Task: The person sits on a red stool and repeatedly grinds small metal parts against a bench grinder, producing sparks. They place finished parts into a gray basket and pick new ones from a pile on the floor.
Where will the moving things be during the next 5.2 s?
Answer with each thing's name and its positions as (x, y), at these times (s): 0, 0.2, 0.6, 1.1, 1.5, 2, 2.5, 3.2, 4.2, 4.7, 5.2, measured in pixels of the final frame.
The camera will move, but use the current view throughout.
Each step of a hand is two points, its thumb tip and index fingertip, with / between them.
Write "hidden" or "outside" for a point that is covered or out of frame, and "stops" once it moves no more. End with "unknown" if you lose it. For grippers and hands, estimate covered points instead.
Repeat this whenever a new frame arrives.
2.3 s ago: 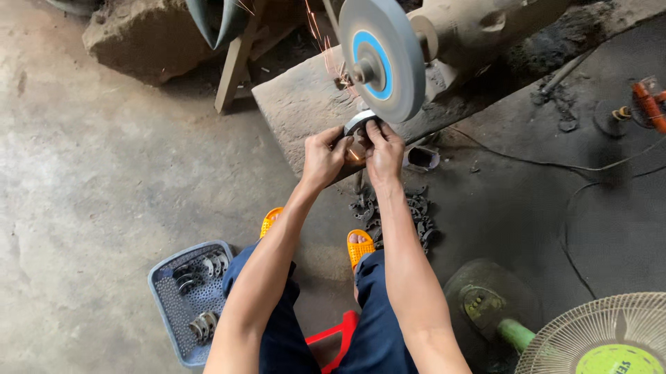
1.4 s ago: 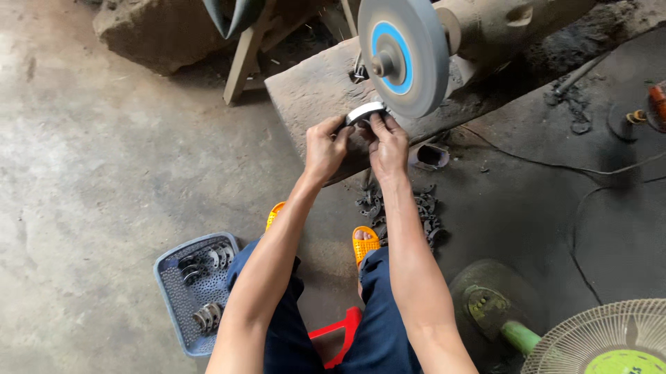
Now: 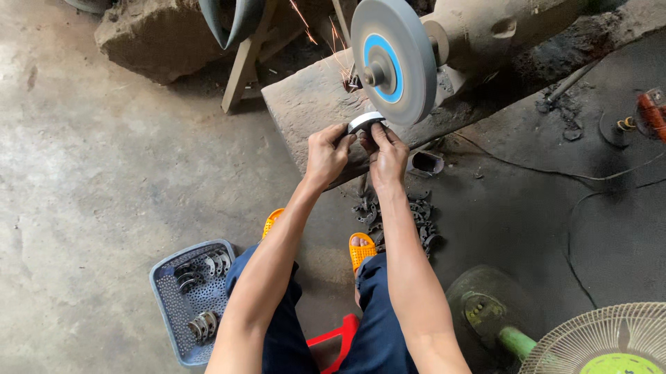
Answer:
curved metal brake shoe: (365, 121) (369, 122) (372, 132) (406, 133) (385, 131) (374, 136) (391, 129) (382, 132) (310, 331) (160, 351) (179, 287)
left hand: (353, 136)/(353, 129) (360, 135)/(359, 128) (357, 143)/(355, 137) (391, 132)/(388, 141) (371, 139)/(372, 144) (369, 152)/(371, 163) (377, 135)/(374, 124) (369, 142)/(367, 136) (323, 342)/(319, 330) (201, 354)/(191, 364) (199, 285)/(195, 285)
right hand: (376, 124)/(373, 125) (382, 125)/(379, 126) (381, 135)/(380, 134) (412, 136)/(409, 140) (398, 129)/(398, 131) (383, 130)/(383, 131) (400, 134)/(401, 132) (392, 131)/(394, 128) (329, 291)/(326, 290) (328, 268)/(325, 251) (346, 232)/(345, 224)

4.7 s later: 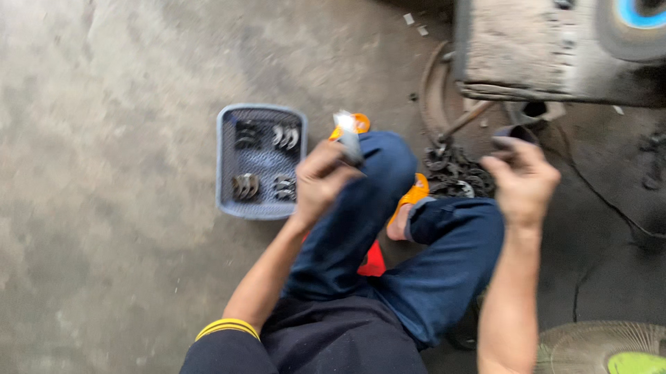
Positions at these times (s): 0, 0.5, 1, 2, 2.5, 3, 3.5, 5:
curved metal brake shoe: (349, 140) (268, 131) (281, 123) hidden hidden hidden (284, 129) (284, 129)
curved metal brake shoe: hidden hidden hidden hidden hidden (495, 165) (606, 132) (584, 49)
left hand: (360, 170)/(349, 173) (282, 139)/(277, 138) (296, 124)/(289, 128) (535, 171)/(546, 159) (516, 170)/(515, 157) (510, 168)/(506, 156) (604, 146)/(592, 140) (585, 49)/(581, 47)
right hand: (485, 158)/(499, 138) (487, 143)/(489, 135) (481, 138)/(480, 134) (530, 199)/(533, 196) (477, 162)/(477, 157) (490, 164)/(491, 161) (613, 134)/(614, 133) (592, 61)/(588, 62)

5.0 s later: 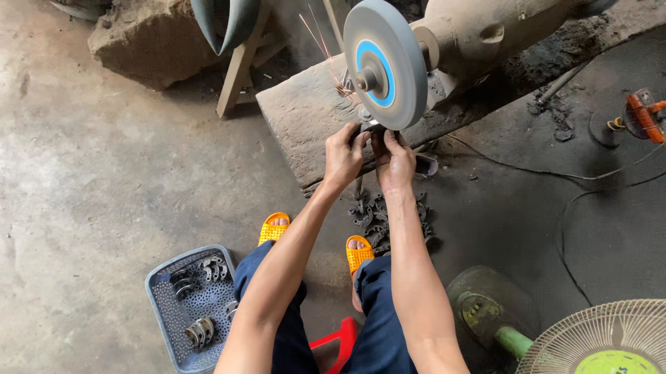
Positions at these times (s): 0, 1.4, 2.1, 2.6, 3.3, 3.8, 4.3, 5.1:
left hand: (367, 131)/(364, 130) (366, 138)/(363, 133) (363, 140)/(360, 141) (371, 135)/(368, 133) (358, 143)/(355, 145) (369, 137)/(367, 139) (356, 148)/(353, 137) (357, 142)/(356, 138)
right hand: (387, 127)/(388, 126) (385, 128)/(386, 126) (384, 129)/(386, 126) (391, 130)/(393, 129) (376, 129)/(377, 128) (388, 125)/(386, 126) (375, 134)/(375, 131) (376, 127)/(374, 133)

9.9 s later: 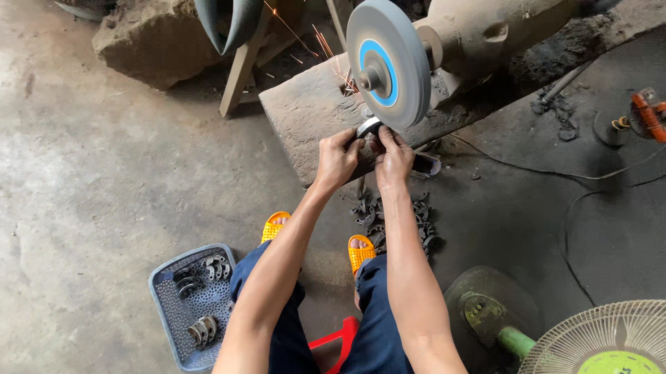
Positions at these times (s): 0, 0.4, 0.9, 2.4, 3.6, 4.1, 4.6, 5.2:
curved metal brake shoe: (368, 126) (367, 126) (354, 131) (370, 132) (381, 127) (372, 129) (387, 130) (391, 130)
left hand: (364, 140)/(362, 140) (359, 140)/(360, 139) (342, 145)/(339, 139) (358, 142)/(354, 131) (379, 132)/(377, 128) (371, 139)/(368, 139) (383, 134)/(381, 130) (389, 131)/(387, 128)
right hand: (382, 126)/(382, 129) (380, 127)/(381, 130) (366, 132)/(366, 132) (382, 135)/(382, 134) (403, 127)/(402, 128) (388, 125)/(388, 126) (405, 125)/(405, 126) (412, 121)/(410, 122)

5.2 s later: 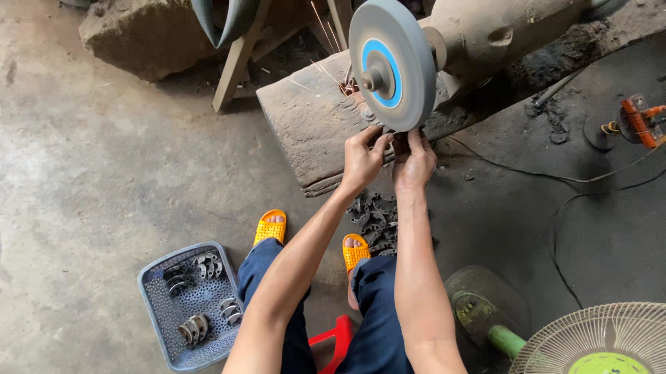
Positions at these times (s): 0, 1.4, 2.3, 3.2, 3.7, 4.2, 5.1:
curved metal brake shoe: (392, 132) (390, 132) (372, 132) (370, 127) stops
left hand: (390, 133)/(388, 130) (387, 133)/(385, 129) (369, 144)/(367, 140) (362, 137)/(360, 130) (365, 140)/(363, 138) (355, 142)/(354, 138) (354, 144)/(356, 142)
right hand: (413, 123)/(411, 124) (409, 126)/(407, 126) (387, 124)/(387, 124) (383, 128)/(382, 129) (384, 128)/(383, 130) (378, 128)/(376, 130) (377, 128)/(375, 130)

